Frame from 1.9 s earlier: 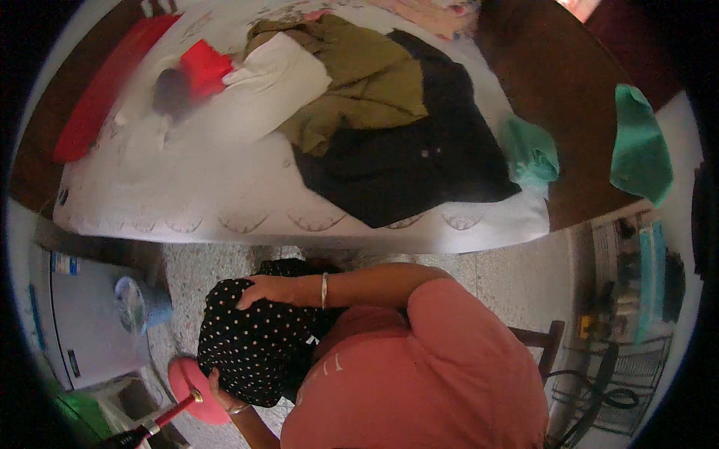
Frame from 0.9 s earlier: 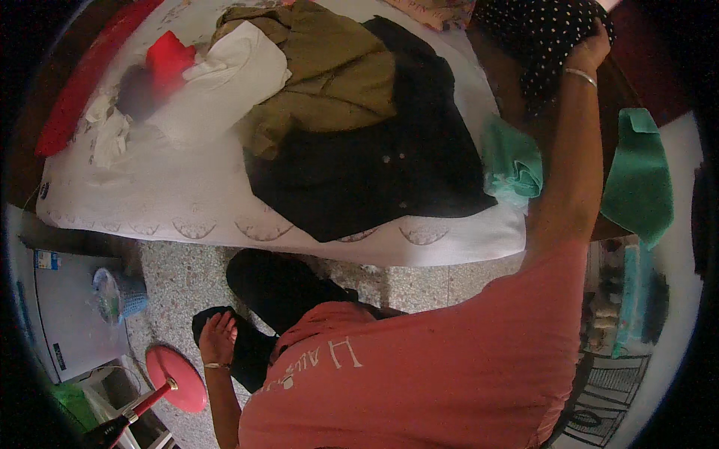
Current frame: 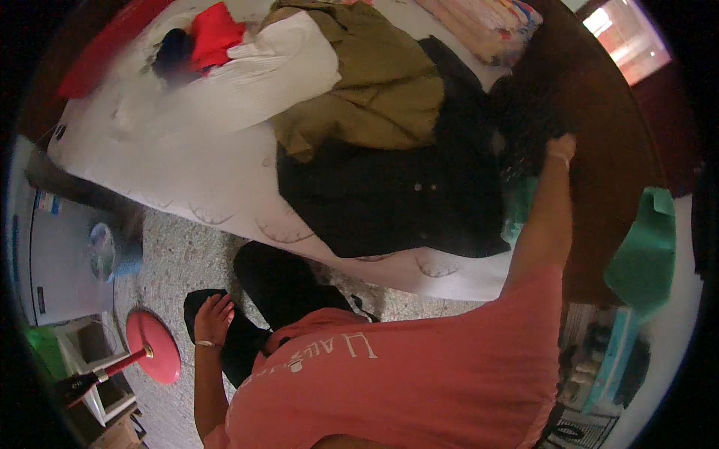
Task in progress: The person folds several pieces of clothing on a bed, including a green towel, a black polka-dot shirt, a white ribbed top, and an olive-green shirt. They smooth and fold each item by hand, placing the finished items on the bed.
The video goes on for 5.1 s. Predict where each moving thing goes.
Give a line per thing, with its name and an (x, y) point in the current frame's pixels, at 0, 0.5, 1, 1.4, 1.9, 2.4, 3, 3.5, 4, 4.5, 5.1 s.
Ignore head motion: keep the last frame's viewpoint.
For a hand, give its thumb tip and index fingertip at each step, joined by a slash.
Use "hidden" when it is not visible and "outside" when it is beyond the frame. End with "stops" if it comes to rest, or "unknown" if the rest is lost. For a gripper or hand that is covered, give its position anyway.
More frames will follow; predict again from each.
black polka-dot shirt: (526, 123) (509, 140) stops
white ribbed top: (270, 76) (270, 76) (270, 78) (237, 65) (99, 185) (106, 318) (98, 221) (151, 352) (226, 349) (140, 293) (158, 352)
left hand: (207, 299)/(217, 296) (209, 304)/(219, 300) (206, 313)/(217, 304) (213, 307)/(218, 298) (102, 255)/(74, 218) (55, 317)/(43, 233) (55, 279)/(50, 267) (154, 404)/(146, 394) (238, 421)/(235, 413) (99, 373)/(89, 360) (118, 425)/(103, 412)
right hand: (564, 131)/(567, 133) (380, 48)/(384, 43) (322, 60)/(332, 59) (265, 3)/outside (73, 76)/(68, 75) unknown

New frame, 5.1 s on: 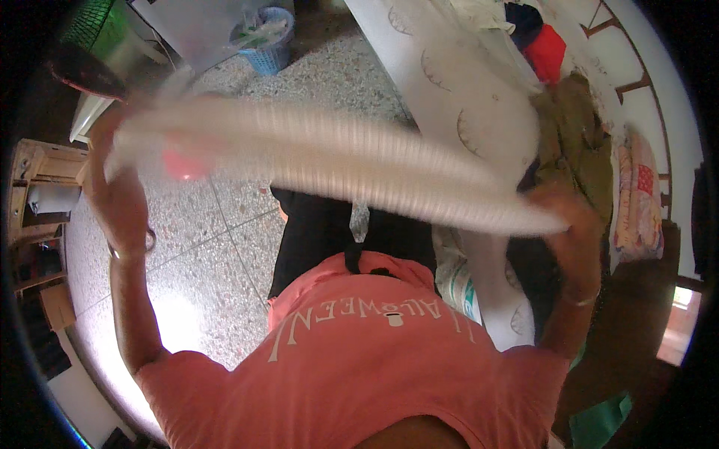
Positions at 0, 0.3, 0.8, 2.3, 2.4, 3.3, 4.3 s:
white ribbed top: (343, 157) (359, 227) (358, 227) (335, 72) (330, 70) (348, 217) (338, 223)
left hand: (129, 151)/(131, 116) (248, 288)/(264, 280) (256, 231)/(266, 223) (175, 35)/(188, 28) (168, 52)/(181, 46) (292, 255)/(287, 256) (254, 214)/(269, 214)
right hand: (537, 225)/(535, 207) (448, 309)/(442, 302) (431, 245)/(435, 238) (509, 57)/(494, 50) (508, 67)/(493, 61) (413, 278)/(410, 277) (404, 157)/(407, 163)

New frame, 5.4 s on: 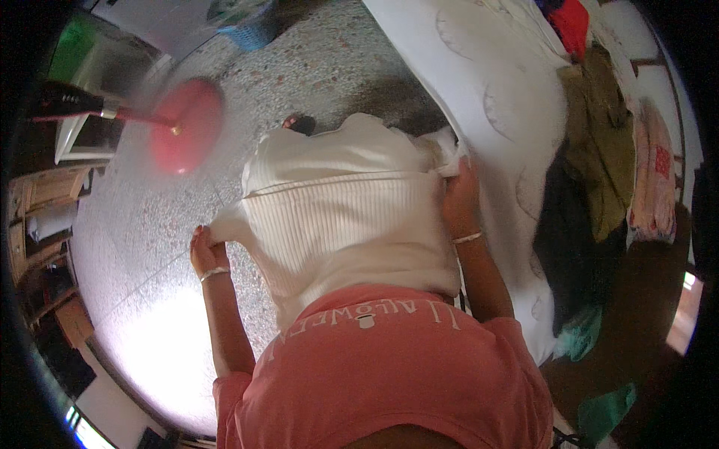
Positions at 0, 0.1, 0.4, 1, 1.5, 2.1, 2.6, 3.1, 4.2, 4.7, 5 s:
white ribbed top: (348, 208) (346, 210) (328, 222) (343, 221) (354, 210) (352, 223) (349, 216) (349, 208) (357, 237) (350, 198) (352, 199)
left hand: (203, 229)/(202, 227) (200, 229)/(197, 227) (192, 205)/(183, 203) (279, 189)/(274, 157) (299, 212)/(297, 178) (385, 171)/(393, 142) (283, 141)/(276, 146) (291, 133)/(289, 125) (272, 257)/(259, 247) (251, 201)/(240, 197) (259, 219)/(258, 214)
right hand: (461, 160)/(450, 152) (455, 157)/(447, 149) (403, 182)/(413, 179) (391, 194)/(387, 164) (419, 189)/(421, 164) (422, 132)/(427, 143) (386, 122)/(385, 134) (390, 119)/(391, 117) (445, 250)/(449, 236) (452, 186)/(452, 171) (447, 212)/(443, 194)

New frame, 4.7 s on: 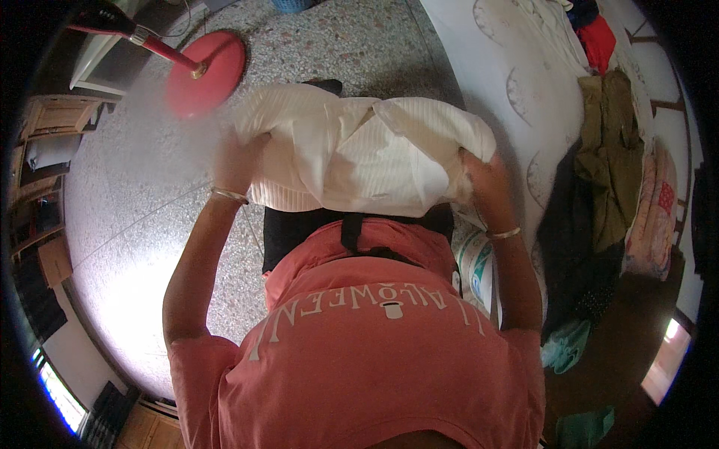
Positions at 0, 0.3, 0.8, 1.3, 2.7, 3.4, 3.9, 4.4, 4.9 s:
white ribbed top: (362, 154) (363, 156) (418, 65) (305, 169) (643, 237) (602, 310) stops
left hand: (263, 135)/(253, 132) (268, 155)/(267, 152) (320, 141)/(322, 126) (296, 160)/(302, 149) (362, 123)/(367, 125) (481, 150)/(483, 149) (596, 413)/(601, 410) (579, 402)/(608, 391) (582, 193)/(606, 165)
right hand: (466, 155)/(467, 144) (456, 182)/(455, 166) (498, 101)/(482, 73) (313, 310)/(297, 277) (655, 267)/(659, 254) (626, 264)/(630, 263) (587, 187)/(600, 179) (603, 161)/(619, 154) (647, 193)/(647, 195)

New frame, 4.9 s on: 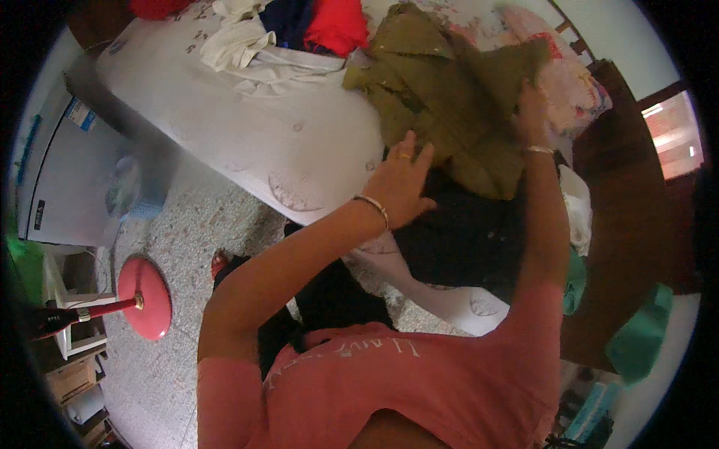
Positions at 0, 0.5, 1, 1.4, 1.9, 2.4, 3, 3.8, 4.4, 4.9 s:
olive-green shirt: (449, 101) (493, 112) (417, 223) (409, 217) (406, 212) (411, 211) (411, 202) (422, 203) (434, 204) (426, 202)
left hand: (429, 195)/(427, 145) (381, 154)/(386, 136) (325, 321)/(338, 305) (312, 314)/(331, 294) (288, 287)/(290, 262) (293, 217)/(271, 177) (300, 199)/(308, 180) (316, 242)/(337, 221) (369, 301)/(381, 280) (359, 145)/(358, 156)
right hand: (514, 83)/(518, 82) (630, 123)/(624, 118) (540, 204)/(549, 186) (399, 223)/(418, 178) (526, 127)/(529, 106) (510, 155)/(513, 144) (452, 100)/(451, 89) (442, 103)/(449, 93) (524, 186)/(524, 184) (460, 140)/(472, 124)

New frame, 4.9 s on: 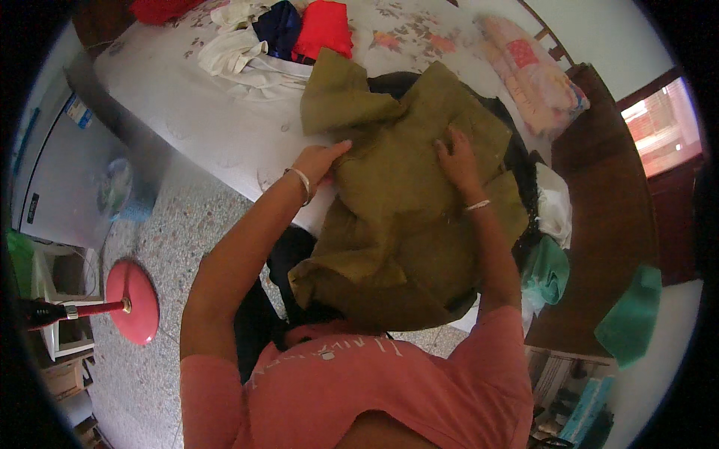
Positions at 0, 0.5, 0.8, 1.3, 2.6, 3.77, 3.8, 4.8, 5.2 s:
olive-green shirt: (404, 196) (372, 192) (369, 193) (371, 197) (373, 215) (373, 200) (373, 201) (377, 195) (377, 189)
left hand: (342, 145)/(341, 156) (245, 119)/(235, 115) (255, 172)/(249, 166) (259, 206)/(246, 187) (343, 303)/(348, 282) (303, 223)/(302, 210) (304, 224)/(303, 211) (290, 211)/(306, 192) (271, 157)/(275, 146)
right hand: (437, 142)/(449, 127) (406, 151)/(415, 128) (438, 135)/(451, 119) (454, 147)/(464, 131) (499, 197)/(511, 188) (497, 158)/(504, 151) (496, 158)/(504, 150) (463, 147)/(472, 135) (453, 162)/(457, 161)

